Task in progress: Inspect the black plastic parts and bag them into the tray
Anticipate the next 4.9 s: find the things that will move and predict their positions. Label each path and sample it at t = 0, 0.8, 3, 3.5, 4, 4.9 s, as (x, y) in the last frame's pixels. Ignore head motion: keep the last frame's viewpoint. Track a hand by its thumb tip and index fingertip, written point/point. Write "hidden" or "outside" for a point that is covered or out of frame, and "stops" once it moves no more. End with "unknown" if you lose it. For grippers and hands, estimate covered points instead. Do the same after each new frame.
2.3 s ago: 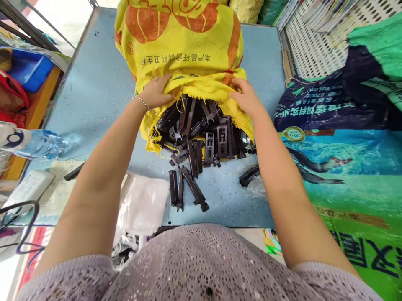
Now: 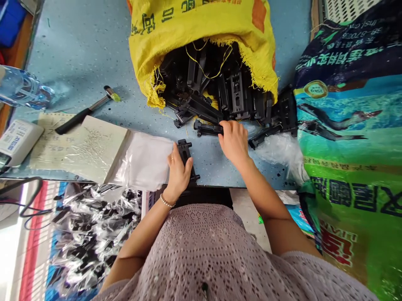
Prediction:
black plastic part: (187, 161) hidden (212, 147) hidden hidden (217, 156)
black plastic part: (212, 129) (184, 156) (209, 160) stops
black plastic part: (204, 108) (204, 108) (179, 145) (203, 143) (199, 149) (193, 157)
left hand: (183, 160)/(171, 145) (183, 153)/(177, 139) (172, 140)/(177, 144) (193, 210)/(207, 164) (153, 163)/(212, 139) (187, 150)/(181, 146)
right hand: (215, 133)/(213, 127) (191, 140)/(191, 156) (177, 177)/(182, 173) (199, 112)/(200, 131) (187, 113)/(188, 132) (212, 154)/(215, 149)

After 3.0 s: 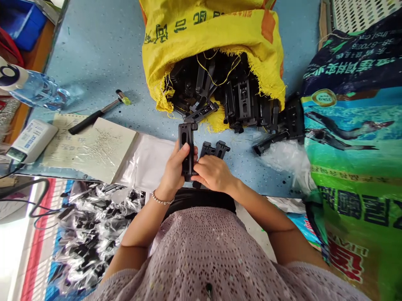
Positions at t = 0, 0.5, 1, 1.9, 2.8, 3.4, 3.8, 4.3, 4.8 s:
black plastic part: (220, 152) hidden hidden (222, 161) (246, 153) stops
black plastic part: (187, 149) (212, 149) (208, 155) (200, 160) (221, 162) stops
black plastic part: (202, 111) (202, 111) (202, 111) (202, 111) (187, 143) (183, 148) (185, 160) (190, 162) hidden
black plastic part: hidden hidden hidden hidden (208, 90) (208, 90) (209, 124) (213, 123) (199, 139)
left hand: (181, 144)/(184, 148) (200, 215)/(216, 170) (170, 169)/(222, 146) (193, 154)/(187, 149) (181, 136)/(189, 127) (178, 133)/(191, 135) (179, 151)/(171, 141) (179, 149)/(180, 144) (182, 145)/(186, 132)
right hand: (184, 180)/(188, 176) (210, 119)/(209, 136) (197, 119)/(197, 137) (218, 158)/(221, 154) (194, 121)/(191, 124) (180, 178)/(188, 169) (196, 124)/(205, 122) (201, 121)/(203, 111) (197, 143)/(201, 144)

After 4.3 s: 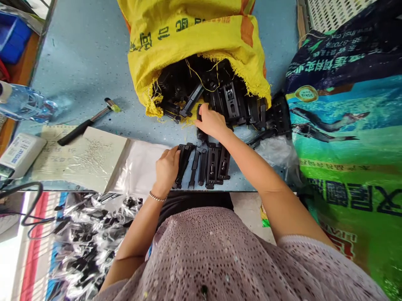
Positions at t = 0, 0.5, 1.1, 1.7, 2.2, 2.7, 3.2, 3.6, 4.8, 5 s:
black plastic part: (183, 164) hidden hidden (200, 161) (200, 161) (200, 161) (200, 161) (200, 161) (201, 163) (190, 160)
black plastic part: (202, 124) (179, 142) (175, 153) (172, 160) (170, 164) (140, 160) (121, 194) (132, 194) hidden hidden
clear plastic bag: hidden hidden hidden hidden (143, 161) (144, 169) (148, 165) (146, 171) hidden hidden
left hand: (171, 152)/(172, 147) (171, 148)/(175, 135) (166, 144)/(176, 148) unknown
right hand: (191, 122)/(193, 113) (185, 145)/(190, 145) (173, 173)/(181, 175) (218, 164)/(212, 153) (188, 163)/(181, 158) (158, 166)/(156, 169) (164, 188)/(162, 197) (166, 191)/(165, 196) (195, 148)/(185, 150) (194, 147)/(186, 144)

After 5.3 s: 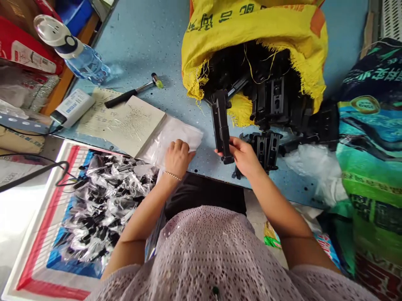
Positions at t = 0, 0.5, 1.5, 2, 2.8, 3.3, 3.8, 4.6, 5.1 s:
black plastic part: (246, 146) (246, 146) (246, 146) (246, 146) (244, 155) (219, 150) (189, 144) hidden hidden
black plastic part: (221, 125) (204, 133) (164, 165) hidden hidden hidden hidden hidden hidden
clear plastic bag: (178, 140) (178, 145) (164, 163) hidden hidden hidden hidden hidden hidden
clear plastic bag: hidden hidden hidden (172, 144) (180, 141) (181, 143) (186, 143) hidden hidden
left hand: (185, 153)/(182, 152) (170, 147)/(171, 146) (170, 207)/(180, 190) (114, 167)/(109, 166) (178, 150)/(176, 155) (170, 149)/(176, 143) (184, 175)/(198, 160) unknown
right hand: (218, 144)/(213, 143) (194, 149)/(192, 150) (184, 188)/(176, 181) (188, 174)/(184, 172) (238, 162)/(245, 159) (215, 161)/(209, 155) (188, 159)/(191, 148) (189, 171)/(188, 170) (225, 167)/(219, 164)

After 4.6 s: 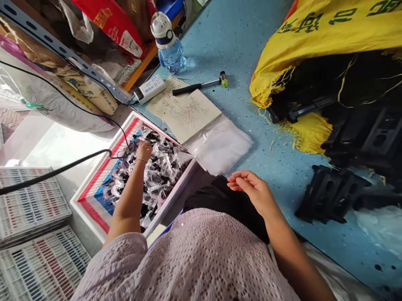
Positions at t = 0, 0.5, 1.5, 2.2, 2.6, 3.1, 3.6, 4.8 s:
black plastic part: (345, 197) (345, 197) (345, 197) (345, 197) (345, 197) (345, 197) (345, 197) (232, 159)
black plastic part: (320, 194) (320, 194) (244, 168) (217, 156) (133, 155) hidden hidden hidden
clear plastic bag: (223, 145) (230, 146) (228, 145) (214, 150) (134, 157) hidden hidden hidden
clear plastic bag: hidden hidden hidden (222, 146) (222, 146) (222, 146) (230, 149) (236, 147)
right hand: (231, 179)/(228, 177) (275, 193)/(266, 186) (251, 182)/(250, 165) (226, 189)/(222, 165) (227, 176)/(223, 170) (265, 184)/(259, 180) unknown

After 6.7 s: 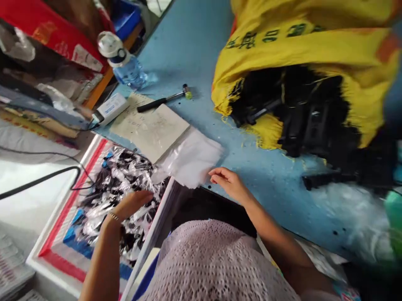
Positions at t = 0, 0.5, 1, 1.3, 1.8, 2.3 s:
black plastic part: (264, 110) (279, 102) (249, 166) (242, 173) (233, 159) (244, 179)
right hand: (207, 177)/(204, 175) (260, 169)/(253, 167) (259, 157)/(255, 155) (258, 152)/(251, 161) (237, 173)/(237, 190) (305, 128)/(316, 126)

